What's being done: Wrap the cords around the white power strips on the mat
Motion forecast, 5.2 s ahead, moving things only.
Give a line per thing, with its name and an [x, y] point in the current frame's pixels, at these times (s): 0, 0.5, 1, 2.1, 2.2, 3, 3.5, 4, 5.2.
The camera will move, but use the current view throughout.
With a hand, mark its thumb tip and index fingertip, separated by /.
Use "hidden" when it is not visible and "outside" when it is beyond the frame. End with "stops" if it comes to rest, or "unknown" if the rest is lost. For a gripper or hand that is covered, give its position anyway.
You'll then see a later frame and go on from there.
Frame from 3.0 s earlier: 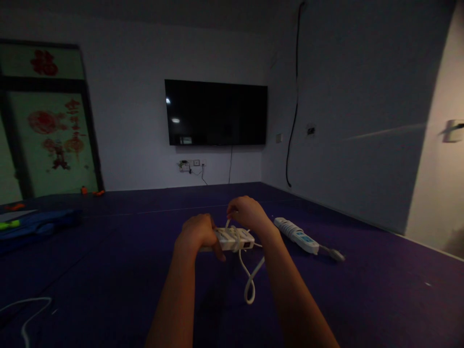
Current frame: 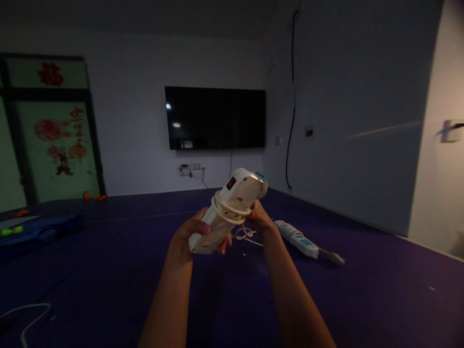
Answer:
white power strip with red switch: [226, 211] [230, 244] [238, 270] [214, 235] [212, 228] [205, 193] [203, 185] [207, 187] [221, 193]
left hand: [211, 234]/[236, 224] [210, 276]/[228, 257] [218, 298]/[232, 277] [209, 250]/[203, 232] [210, 244]/[202, 229] [209, 209]/[193, 196] [208, 199]/[196, 189] [216, 199]/[206, 190] [227, 202]/[226, 197]
right hand: [234, 209]/[230, 207] [242, 191]/[234, 222] [232, 203]/[238, 225] [213, 211]/[220, 221] [214, 211]/[217, 219] [211, 201]/[209, 200] [214, 197]/[215, 201] [220, 194]/[218, 197] [231, 199]/[224, 203]

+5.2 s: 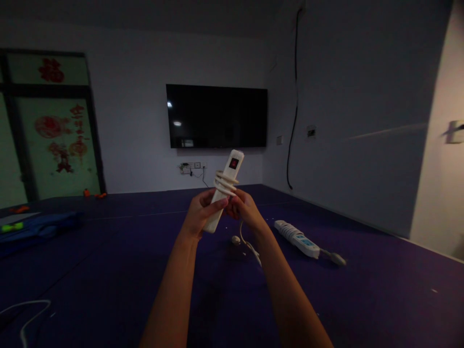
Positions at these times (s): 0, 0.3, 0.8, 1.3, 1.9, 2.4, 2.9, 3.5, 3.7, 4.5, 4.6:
white power strip with red switch: [223, 191] [224, 192] [218, 187] [177, 180] [156, 178] [54, 192] [66, 174] [179, 176] [198, 180] [225, 190] [228, 191]
left hand: [230, 201]/[228, 195] [226, 202]/[228, 192] [225, 194]/[221, 190] [184, 183]/[181, 188] [162, 179]/[163, 187] [36, 191]/[70, 185] unknown
right hand: [233, 197]/[226, 202] [231, 204]/[224, 198] [223, 203]/[218, 187] [226, 255]/[228, 245] [241, 248]/[234, 241] [259, 233]/[255, 229] [257, 238]/[250, 236] [255, 219]/[250, 217] [241, 189]/[234, 195] [233, 189]/[234, 205] [235, 190]/[237, 206]

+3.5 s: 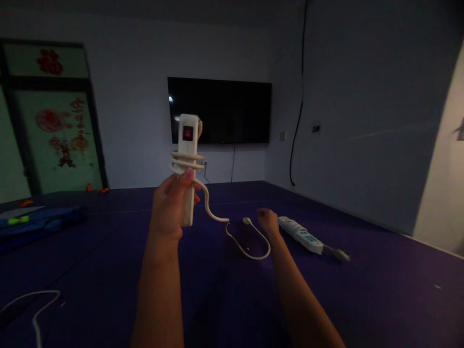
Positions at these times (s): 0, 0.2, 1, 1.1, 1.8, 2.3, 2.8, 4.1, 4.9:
white power strip with red switch: [187, 170] [206, 175] [234, 185] [236, 186] [215, 189] [199, 188] [229, 231] [218, 217] [193, 188]
left hand: [191, 170]/[195, 179] [216, 176]/[210, 179] [244, 190]/[239, 192] [245, 191]/[242, 193] [216, 186]/[220, 197] [186, 183]/[212, 192] [222, 256]/[237, 233] [222, 235]/[214, 220] [197, 200]/[179, 187]
right hand: [259, 215]/[254, 213] [248, 184]/[239, 191] [242, 184]/[242, 200] [245, 185]/[245, 201] [227, 193]/[228, 205] [226, 193]/[237, 209] [225, 206]/[238, 214] [222, 206]/[222, 209] [201, 202]/[204, 215]

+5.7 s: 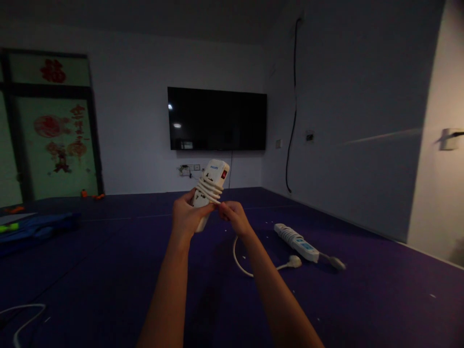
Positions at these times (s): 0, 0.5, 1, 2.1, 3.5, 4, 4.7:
white power strip with red switch: [209, 192] [224, 199] [218, 196] [209, 191] [213, 199] [219, 203] [224, 190]
left hand: [217, 204]/[210, 192] [231, 212]/[229, 202] [219, 203]/[223, 201] [192, 190]/[205, 194] [208, 189]/[220, 205] [217, 194]/[226, 217] [222, 191]/[225, 186]
right hand: [220, 203]/[221, 219] [231, 211]/[222, 187] [220, 203]/[218, 188] [209, 205]/[215, 177] [228, 193]/[213, 188] [228, 212]/[220, 183] [222, 191]/[237, 173]

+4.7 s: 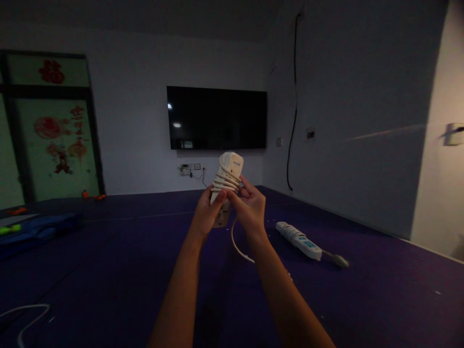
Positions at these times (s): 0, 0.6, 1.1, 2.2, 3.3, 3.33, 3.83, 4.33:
left hand: [224, 189]/[226, 185] [218, 189]/[219, 187] [206, 184]/[224, 188] [237, 206]/[224, 189] [214, 203]/[222, 201] [214, 204]/[223, 202] [222, 197]/[229, 194] [220, 184]/[227, 187]
right hand: [224, 190]/[238, 171] [224, 198]/[229, 170] [227, 197]/[229, 173] [224, 194]/[233, 172] [223, 197]/[224, 176] [223, 198]/[223, 177] [228, 194]/[226, 185] [230, 191]/[230, 173]

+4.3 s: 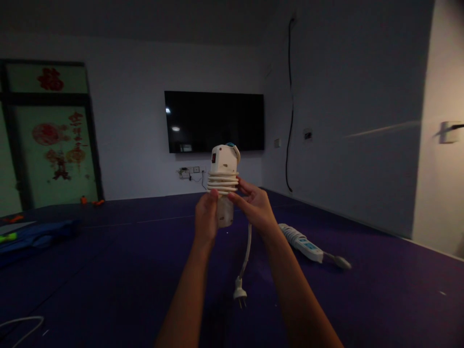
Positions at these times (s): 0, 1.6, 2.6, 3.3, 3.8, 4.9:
white power strip with red switch: [223, 186] [221, 190] [218, 187] [213, 190] [216, 193] [224, 194]
left hand: [217, 188]/[225, 190] [220, 195]/[210, 184] [230, 202]/[204, 177] [210, 191]/[220, 191] [199, 193]/[221, 193] [215, 190]/[227, 198]
right hand: [227, 194]/[227, 176] [222, 196]/[222, 185] [228, 198]/[226, 181] [226, 197]/[220, 194] [223, 197]/[222, 177] [233, 199]/[236, 174]

